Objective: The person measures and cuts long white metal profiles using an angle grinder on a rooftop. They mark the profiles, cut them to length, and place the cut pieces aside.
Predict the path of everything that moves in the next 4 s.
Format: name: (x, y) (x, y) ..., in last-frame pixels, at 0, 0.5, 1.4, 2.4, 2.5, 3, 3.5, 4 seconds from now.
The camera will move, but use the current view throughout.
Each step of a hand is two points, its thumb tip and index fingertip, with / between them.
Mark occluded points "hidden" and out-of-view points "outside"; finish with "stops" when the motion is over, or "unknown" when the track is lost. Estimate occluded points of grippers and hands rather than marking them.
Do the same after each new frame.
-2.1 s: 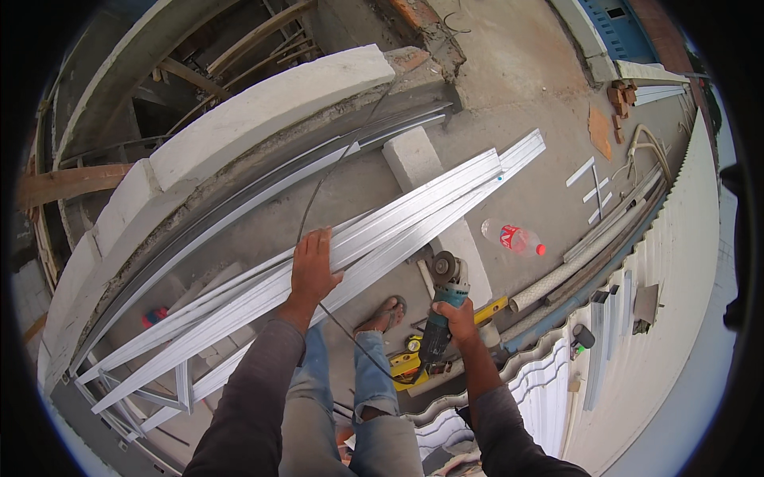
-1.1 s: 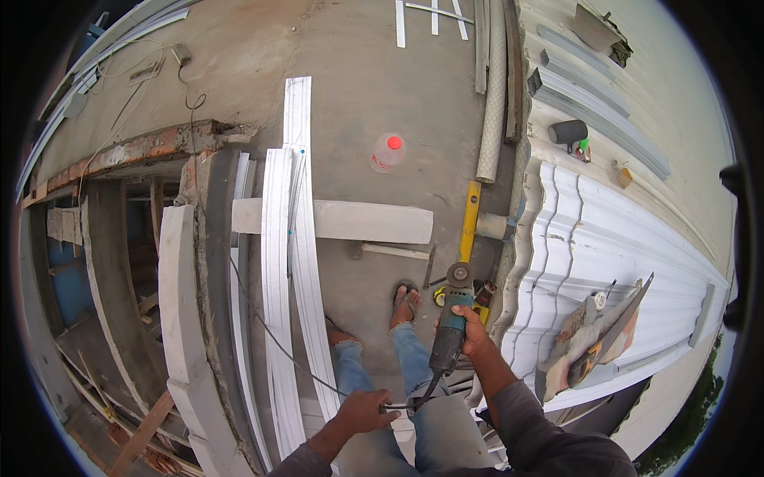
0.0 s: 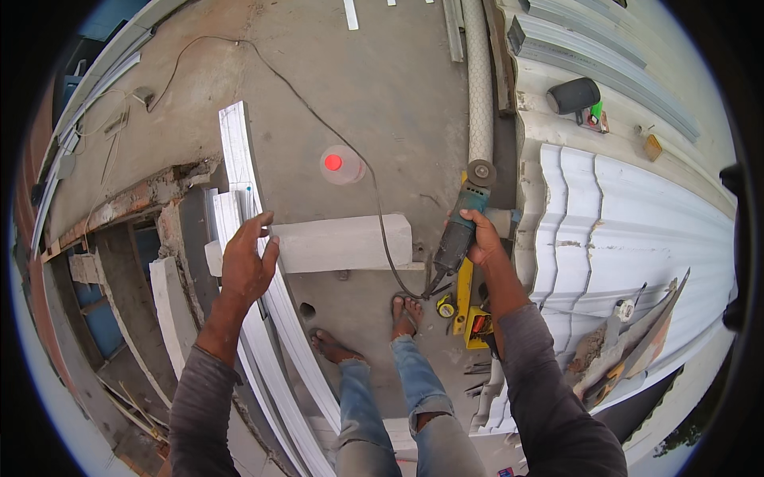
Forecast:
teal angle grinder: (462, 227) (447, 192) (436, 201) stops
yellow spirit level: (464, 277) (464, 277) (462, 256) (477, 238) stops
long white metal profile: (265, 364) (265, 364) (275, 383) (264, 391) (272, 391) (280, 399) (292, 401) (295, 402)
short thin metal strip: hidden (251, 255) (251, 255) (274, 252) (285, 251) (304, 253) (319, 261) (321, 251)
left hand: (273, 242)/(268, 215) (375, 458)/(348, 439) (306, 394)/(268, 385) (298, 400)/(272, 386) (306, 401)/(281, 387) (313, 410)/(291, 387) (325, 407)/(301, 392) (328, 411)/(306, 393)
right hand: (464, 210)/(456, 211) (440, 181)/(447, 186) (456, 212)/(470, 209) (255, 266)/(256, 258) (266, 267)/(266, 260) (279, 274)/(280, 266) (291, 282)/(295, 277) (286, 275)/(282, 277)

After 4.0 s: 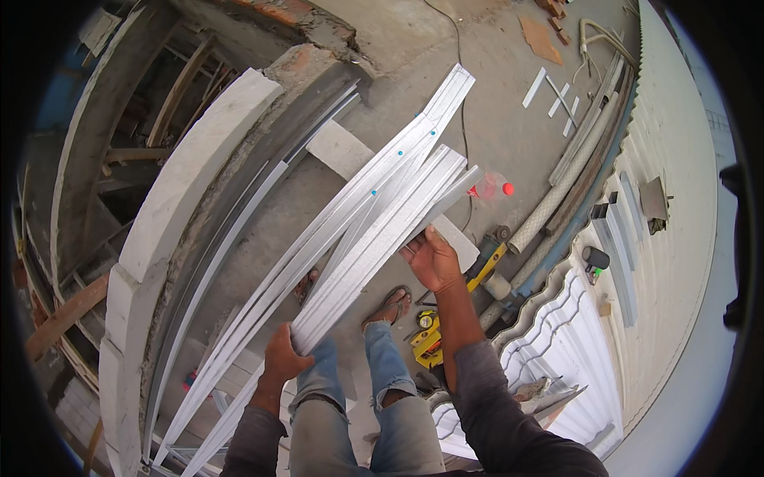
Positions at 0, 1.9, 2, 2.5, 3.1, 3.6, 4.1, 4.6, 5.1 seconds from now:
long white metal profile: (303, 334) (269, 308) (269, 308) (269, 308) (269, 308) (263, 332) (256, 363) (245, 399) (211, 380)
short thin metal strip: (427, 221) (527, 81) stops
long grey metal channel: (215, 256) (223, 249) (226, 246) (224, 249) (217, 239) (224, 284) stops
left hand: (310, 357)/(292, 327) (243, 251)/(225, 228) (242, 247)/(226, 221) (224, 262)/(218, 239) (235, 255)/(210, 234) (284, 323)/(250, 305) (274, 356)/(255, 338) (234, 409)/(248, 393) (200, 388)/(207, 368)
right hand: (432, 222)/(415, 218) (371, 414)/(379, 388) (371, 414)/(380, 391) (376, 405)/(385, 384) (378, 401)/(384, 381) (386, 400)/(390, 376) (333, 297)/(295, 276) (380, 260)/(347, 238) (349, 225)/(316, 204)

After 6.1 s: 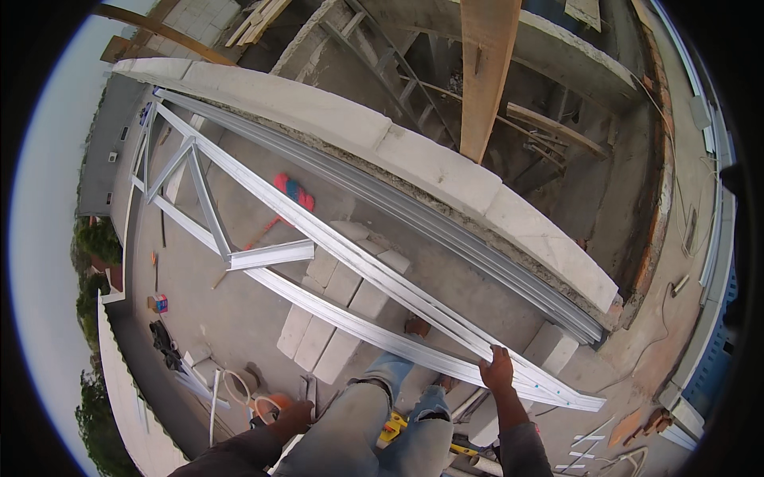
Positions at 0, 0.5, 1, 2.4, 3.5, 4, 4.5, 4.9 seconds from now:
long white metal profile: (358, 260) (261, 220) stops
short metal truss brace: (271, 255) (271, 255) (271, 255) (265, 245) stops
left hand: (319, 419)/(312, 411) (330, 430)/(331, 416) (368, 444)/(355, 421) (392, 453)/(371, 449) (304, 467)/(285, 445) outside/(240, 475) outside outside
right hand: (481, 363)/(493, 348) (435, 455)/(452, 439) (454, 434)/(470, 420) (296, 225)/(306, 227) (449, 369)/(458, 362) (470, 430)/(477, 430) (485, 444)/(491, 442) (450, 465)/(460, 458)

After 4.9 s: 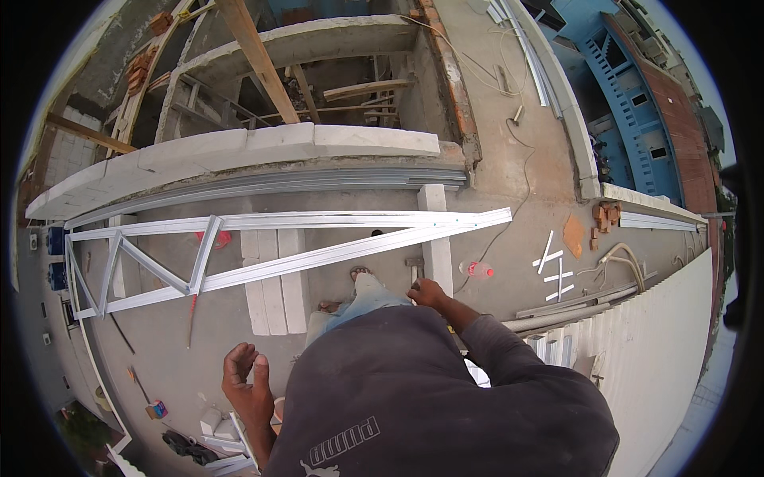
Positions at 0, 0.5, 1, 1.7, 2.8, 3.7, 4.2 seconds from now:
left hand: (263, 359)/(249, 348) (331, 420)/(326, 409) (347, 410)/(341, 401) (345, 414)/(343, 405) (236, 428)/(250, 419) (196, 425)/(208, 422) (152, 418)/(158, 418)
right hand: (408, 293)/(415, 290) (411, 286)/(414, 293) (405, 294)/(417, 318) (420, 267)/(430, 281) (261, 340)/(291, 337) (185, 358)/(206, 353) (148, 359)/(163, 362)

